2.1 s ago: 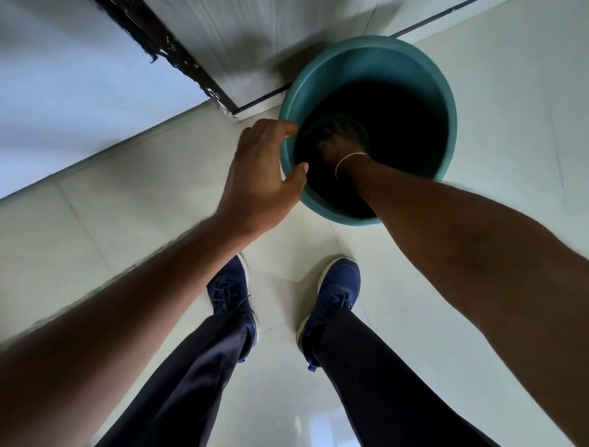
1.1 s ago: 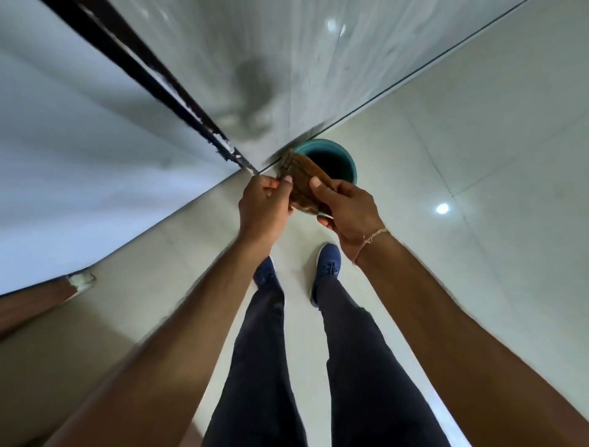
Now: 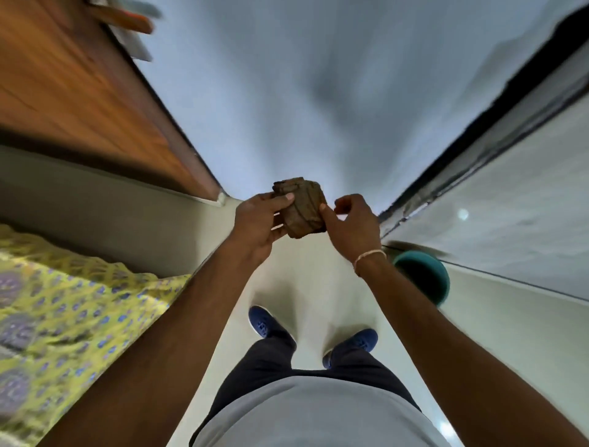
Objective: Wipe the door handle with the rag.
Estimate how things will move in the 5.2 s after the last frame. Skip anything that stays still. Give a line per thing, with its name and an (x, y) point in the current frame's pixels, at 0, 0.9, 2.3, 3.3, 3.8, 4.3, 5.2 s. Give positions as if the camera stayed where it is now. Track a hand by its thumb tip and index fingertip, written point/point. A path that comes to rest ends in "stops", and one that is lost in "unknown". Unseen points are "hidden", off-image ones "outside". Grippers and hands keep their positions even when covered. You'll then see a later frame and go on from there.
brown rag: (301, 207) (113, 136) outside (74, 8) (86, 13) (88, 15) (135, 38)
left hand: (292, 200)/(289, 198) (80, 124)/(88, 131) (48, 27)/outside (55, 20)/outside (58, 23)/outside (62, 23)/outside (62, 21)/outside
right hand: (324, 204)/(331, 208) (120, 128)/(118, 114) outside outside (89, 6)/outside (89, 6)/outside (144, 28)/(143, 24)

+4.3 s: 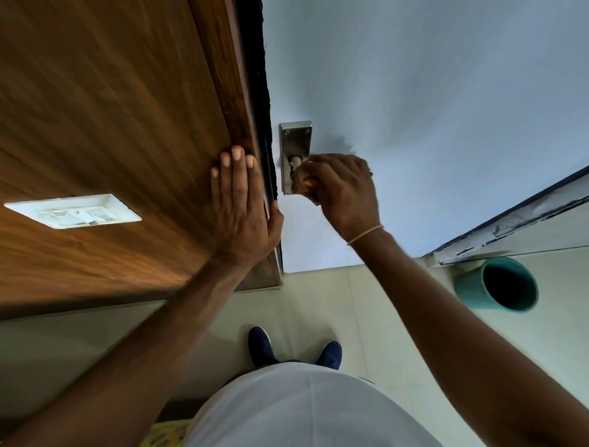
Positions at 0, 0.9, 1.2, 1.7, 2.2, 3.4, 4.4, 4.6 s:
brown rag: (305, 182) (340, 186) (296, 184) (302, 179) (296, 176) (324, 206) (298, 186) (332, 184)
right hand: (313, 175)/(314, 163) (355, 175)/(349, 171) (303, 171)/(307, 164) (307, 175)/(301, 165) (297, 172)/(294, 169) (334, 223)/(328, 201) (302, 202)/(305, 182) (324, 189)/(341, 174)

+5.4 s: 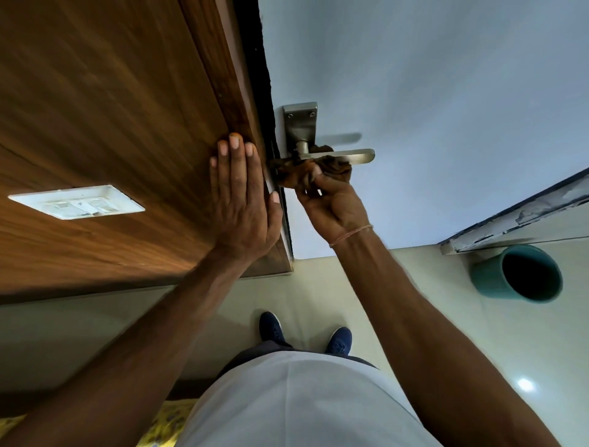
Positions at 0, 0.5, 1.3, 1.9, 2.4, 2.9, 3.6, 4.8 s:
brown rag: (311, 170) (304, 170) (361, 161) (361, 155) (315, 161) (315, 156) (325, 164) (311, 155)
right hand: (307, 179)/(323, 156) (299, 177)/(300, 166) (358, 174)/(361, 153) (374, 169)/(364, 142) (314, 178)/(311, 153) (315, 180)/(321, 150) (325, 162)/(324, 146) (320, 171)/(327, 149)

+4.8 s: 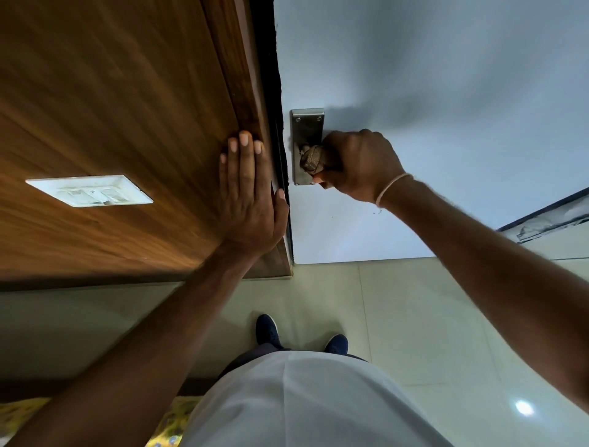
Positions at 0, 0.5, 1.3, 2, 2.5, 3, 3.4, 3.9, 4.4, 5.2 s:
brown rag: (316, 159) (314, 161) (373, 181) (344, 182) (306, 181) (328, 182) (370, 169) (333, 181) (320, 189) (311, 143)
right hand: (323, 174)/(332, 153) (319, 170)/(321, 146) (378, 169)/(378, 172) (344, 178)/(344, 160) (318, 185)/(322, 158) (339, 182)/(337, 153) (374, 180)/(367, 152) (343, 182)/(352, 163) (324, 183)/(342, 174) (294, 183)/(299, 187)

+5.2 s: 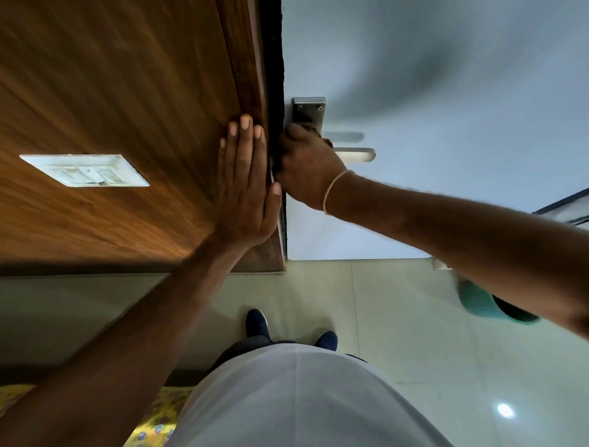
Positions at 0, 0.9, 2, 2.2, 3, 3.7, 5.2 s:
brown rag: (311, 134) (322, 134) (309, 151) (305, 158) (300, 150) (305, 163) (304, 166)
left hand: (271, 175)/(250, 128) (271, 178)/(251, 126) (263, 175)/(245, 126) (255, 173)/(247, 127) (276, 175)/(237, 123) (275, 177)/(240, 124) (269, 181)/(240, 128)
right hand: (292, 173)/(297, 177) (300, 168)/(299, 175) (329, 154)/(319, 139) (314, 163)/(319, 136) (316, 162)/(315, 137) (305, 182)/(321, 158) (315, 174)/(307, 165)

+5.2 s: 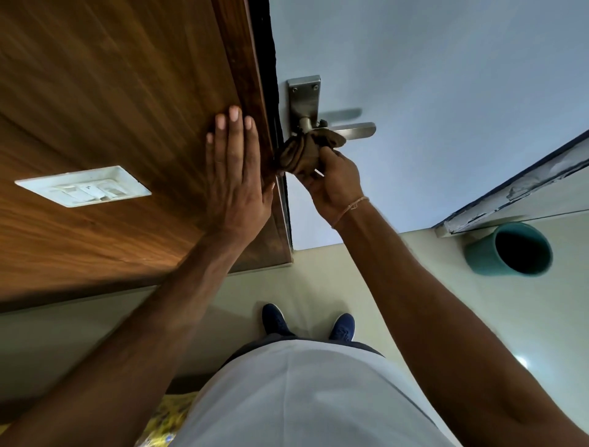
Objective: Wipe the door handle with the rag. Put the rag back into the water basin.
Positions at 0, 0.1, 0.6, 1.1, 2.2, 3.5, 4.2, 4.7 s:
brown rag: (305, 151) (312, 145) (395, 138) (504, 221) outside outside (549, 248) hidden
left hand: (273, 171)/(239, 120) (274, 172)/(240, 120) (289, 178)/(250, 122) (453, 206)/(459, 198) outside outside (548, 245)/(536, 236) (514, 250)/(507, 239)
right hand: (318, 158)/(308, 150) (322, 153)/(317, 148) (392, 159)/(396, 143) (557, 209)/(507, 197) outside outside (556, 248)/(555, 250) (508, 247)/(503, 244)

